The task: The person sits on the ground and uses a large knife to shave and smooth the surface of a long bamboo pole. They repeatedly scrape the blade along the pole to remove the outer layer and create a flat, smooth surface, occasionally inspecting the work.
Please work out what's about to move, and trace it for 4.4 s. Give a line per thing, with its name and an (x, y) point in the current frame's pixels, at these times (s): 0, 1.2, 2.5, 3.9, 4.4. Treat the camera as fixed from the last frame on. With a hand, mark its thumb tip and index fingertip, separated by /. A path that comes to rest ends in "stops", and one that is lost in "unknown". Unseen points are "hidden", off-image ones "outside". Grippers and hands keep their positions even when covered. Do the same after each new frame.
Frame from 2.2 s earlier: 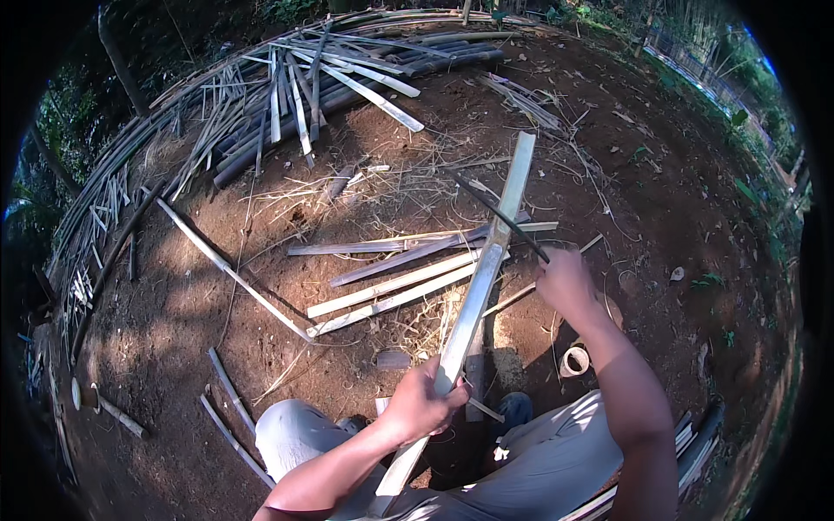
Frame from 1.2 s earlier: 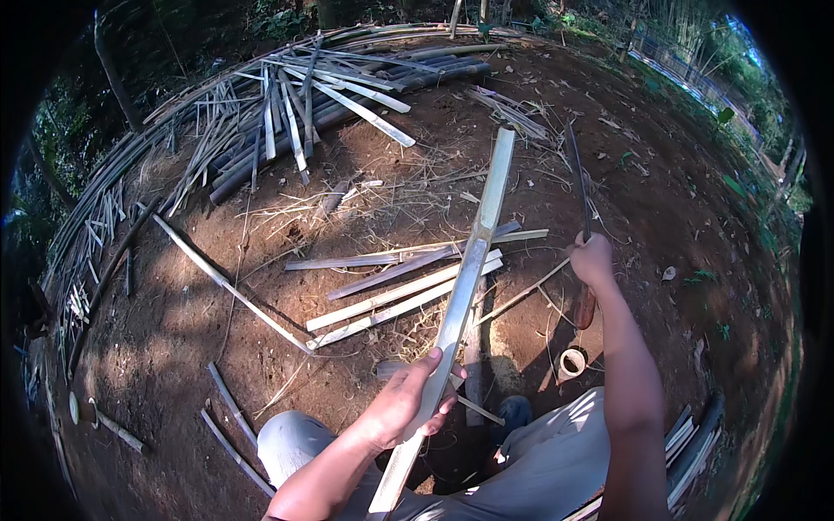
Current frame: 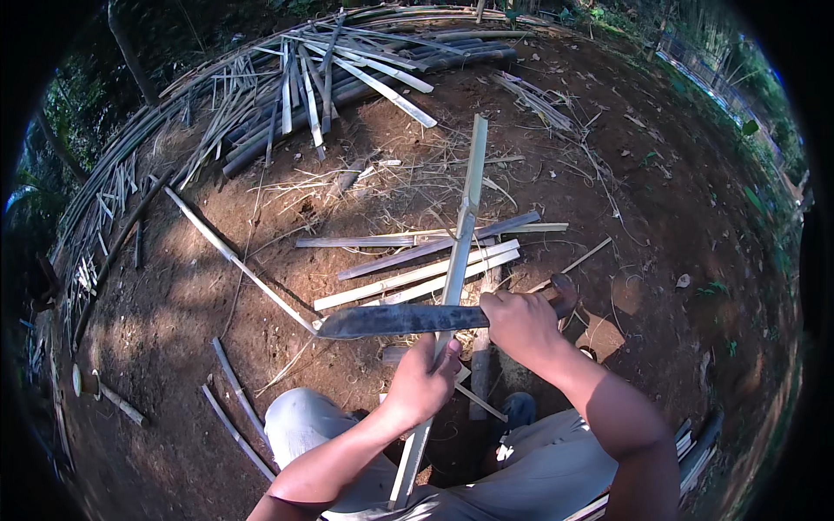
long split bamboo slat: (452, 293) (484, 318) (471, 276) (460, 294) (471, 294)
machete with curved wooden handle: (443, 318) (548, 219) (519, 212) (503, 220) (503, 251)
left hand: (457, 341)/(452, 353) (457, 401)/(446, 404) (465, 332)/(472, 351) (456, 337)/(458, 357) (442, 362)/(448, 393)
right hand: (499, 307)/(497, 308) (578, 247)/(574, 245) (538, 257)/(541, 255) (540, 249)/(535, 245) (544, 258)/(542, 249)

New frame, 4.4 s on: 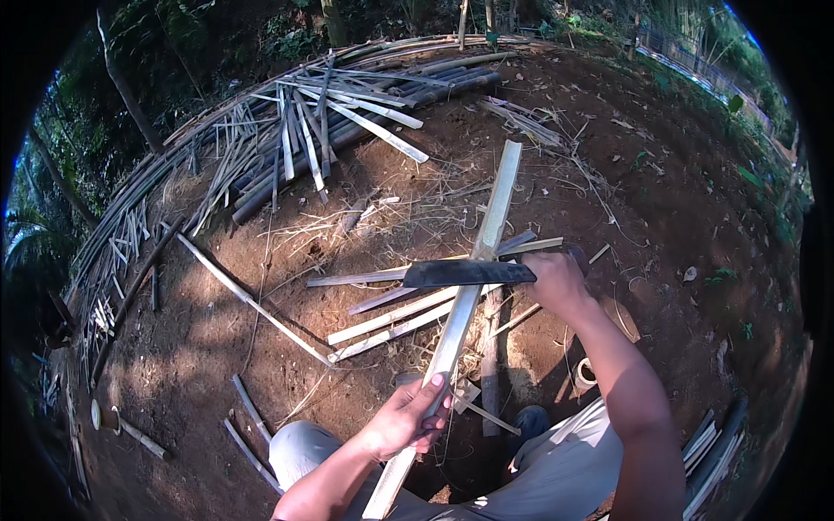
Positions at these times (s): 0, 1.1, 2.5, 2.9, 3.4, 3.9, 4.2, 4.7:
long split bamboo slat: (461, 313) (319, 288) (424, 272) (438, 281) (440, 299) (442, 313) (442, 316) (459, 320)
machete with curved wooden handle: (495, 272) (455, 319) (419, 306) (423, 353) (445, 274) (453, 291) (460, 294) (494, 266)
left hand: (439, 376)/(448, 405) (353, 313)/(385, 309) (416, 333)/(418, 349) (457, 357)/(457, 367) (458, 360)/(450, 369) (458, 368)/(450, 374) (455, 369)/(447, 373) (464, 381)/(454, 392)
right hand: (535, 273)/(532, 265) (444, 380)/(481, 362) (472, 302)/(468, 291) (469, 325)/(473, 326) (495, 275)/(493, 276) (505, 267)/(501, 271) (510, 294)/(511, 294) (531, 279)/(535, 277)

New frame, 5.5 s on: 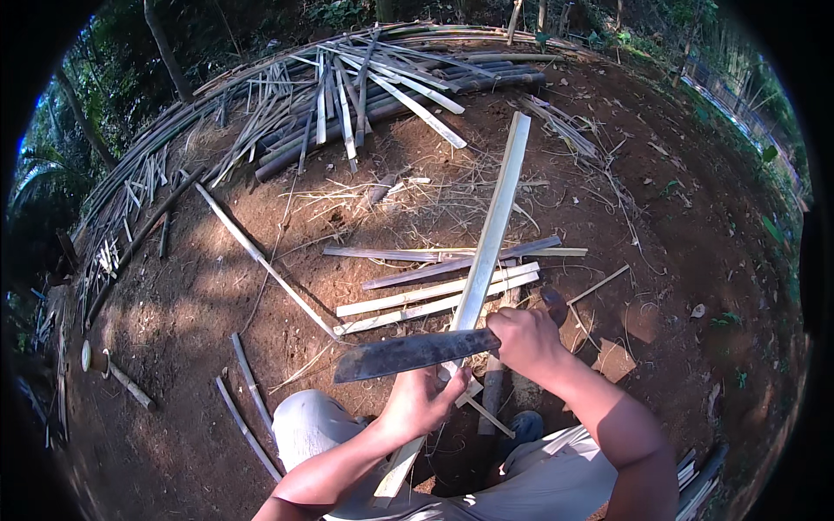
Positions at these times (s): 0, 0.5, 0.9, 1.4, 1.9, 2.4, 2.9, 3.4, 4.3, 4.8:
long split bamboo slat: (469, 309) (459, 314) (484, 329) (481, 334) (463, 319) (502, 356) (463, 298) (462, 319) (505, 358) (489, 351)
machete with curved wooden handle: (450, 346) (505, 280) (508, 269) (477, 324) (460, 351) (602, 241) (577, 238) (461, 290) (591, 242) (543, 236)
left hand: (463, 367)/(456, 357) (465, 367)/(458, 372) (477, 389)/(463, 387) (467, 400)/(452, 394) (456, 387)/(447, 389) (477, 427)/(467, 424) (476, 358)/(469, 361) (478, 364)/(467, 371) (488, 415)/(470, 414) (489, 389)/(472, 400)
right hand: (500, 328)/(500, 332) (538, 301)/(541, 299) (544, 282)/(542, 280) (529, 307)/(528, 305) (507, 325)/(508, 328) (595, 252)/(597, 254) (570, 270)/(577, 274) (505, 301)/(505, 302) (592, 261)/(592, 261) (567, 263)/(568, 265)

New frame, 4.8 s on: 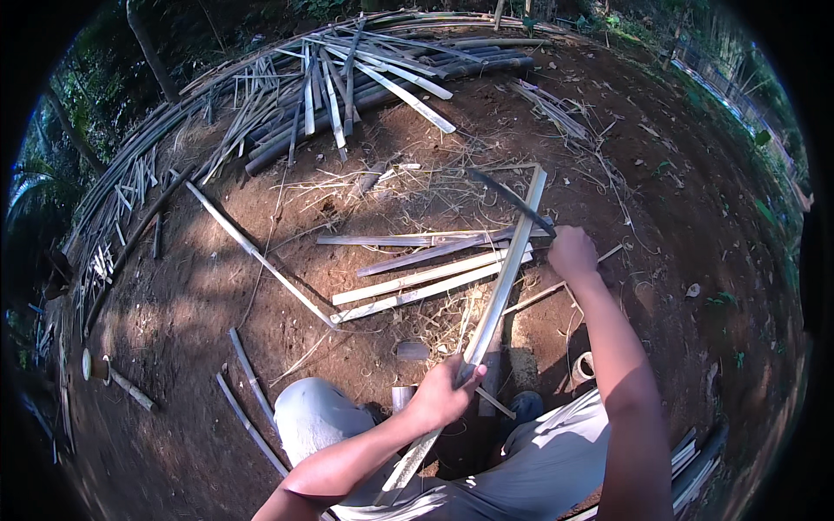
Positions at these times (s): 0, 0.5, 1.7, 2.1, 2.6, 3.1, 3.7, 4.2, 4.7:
long split bamboo slat: (485, 332) (467, 286) (463, 280) (453, 274) (489, 304) (457, 279) (501, 317) (454, 272) (492, 304)
machete with curved wooden handle: (534, 216) (539, 223) (436, 336) (454, 309) (579, 200) (448, 310) (587, 200) (435, 325) (572, 201)
left hand: (487, 369)/(470, 382) (468, 329)/(457, 328) (472, 328)/(456, 313) (457, 334)/(452, 321) (477, 375)/(469, 357) (465, 328)/(456, 322) (476, 395)/(465, 369) (446, 344)/(440, 333) (465, 389)/(453, 367)
right hand: (559, 243)/(560, 244) (549, 263)/(560, 266) (486, 320)/(484, 320) (502, 289)/(502, 291) (580, 226)/(581, 226) (500, 309)/(499, 307) (586, 227)/(585, 230) (482, 304)/(485, 303) (592, 225)/(588, 227)

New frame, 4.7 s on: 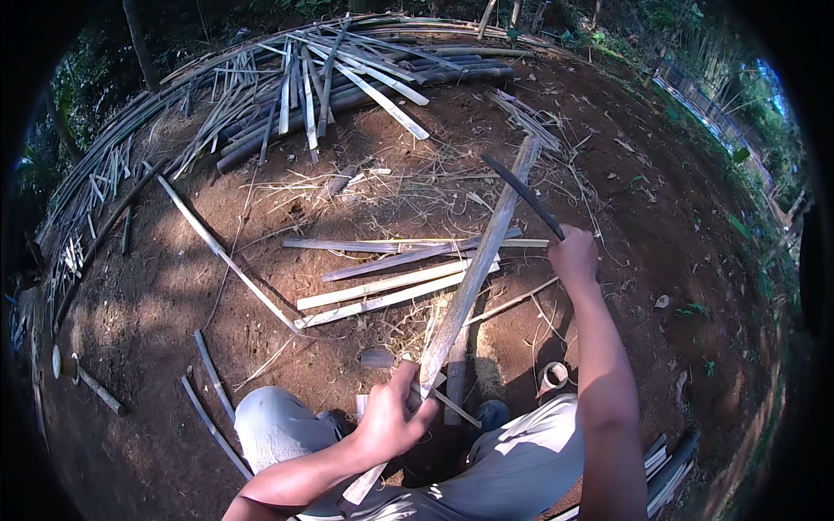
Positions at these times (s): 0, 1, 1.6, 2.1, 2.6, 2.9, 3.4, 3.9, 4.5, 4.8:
long split bamboo slat: (456, 317) (449, 325) (415, 268) (418, 267) (454, 264) (447, 268) (386, 226) (331, 221) (245, 332) (269, 328)
machete with curved wooden handle: (542, 214) (549, 217) (517, 233) (496, 224) (519, 227) (472, 245) (428, 274) (425, 309) (412, 334) (430, 326)
left hand: (428, 400)/(416, 379) (417, 412)/(411, 391) (417, 326)/(409, 337) (423, 323)/(413, 332) (439, 332)/(437, 341) (424, 327)/(443, 339) (385, 302)/(408, 306) (318, 292)/(357, 275) (104, 277)/(160, 253) (127, 288)/(200, 314)
right hand: (561, 238)/(557, 240) (555, 242)/(554, 239) (500, 255)/(519, 275) (463, 254)/(463, 267) (471, 252)/(468, 261) (466, 271)/(472, 279) (427, 319)/(437, 318) (396, 351)/(400, 350) (398, 366)/(402, 356) (410, 342)/(424, 334)

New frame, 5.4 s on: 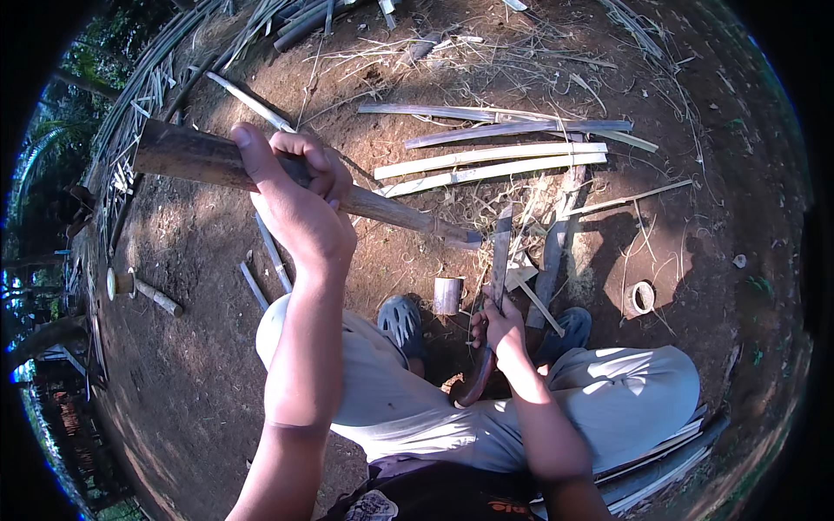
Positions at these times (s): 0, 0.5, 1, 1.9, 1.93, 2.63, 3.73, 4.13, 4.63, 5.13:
long split bamboo slat: (358, 201) (399, 208) (399, 206) (394, 201) (392, 203) (399, 203) (406, 200) (410, 195) (399, 207) (408, 195)
machete with curved wooden handle: (496, 293) (438, 281) (460, 281) (455, 280) (454, 281) (453, 281) (425, 283) (448, 277) (448, 280) (458, 274)
left hand: (229, 135)/(310, 167) (247, 147)/(340, 184) (227, 149)/(328, 181) (244, 135)/(301, 173) (244, 138)/(299, 177) (262, 126)/(308, 177) (306, 121)/(341, 182) (309, 112)/(332, 171) (293, 123)/(311, 181) (288, 113)/(317, 169)
right hand: (489, 300)/(484, 290) (444, 308)/(441, 291) (461, 302)/(462, 307) (451, 304)/(451, 306) (449, 305)/(450, 308) (452, 307)/(453, 308) (440, 310)/(441, 309) (449, 305)/(451, 307) stops

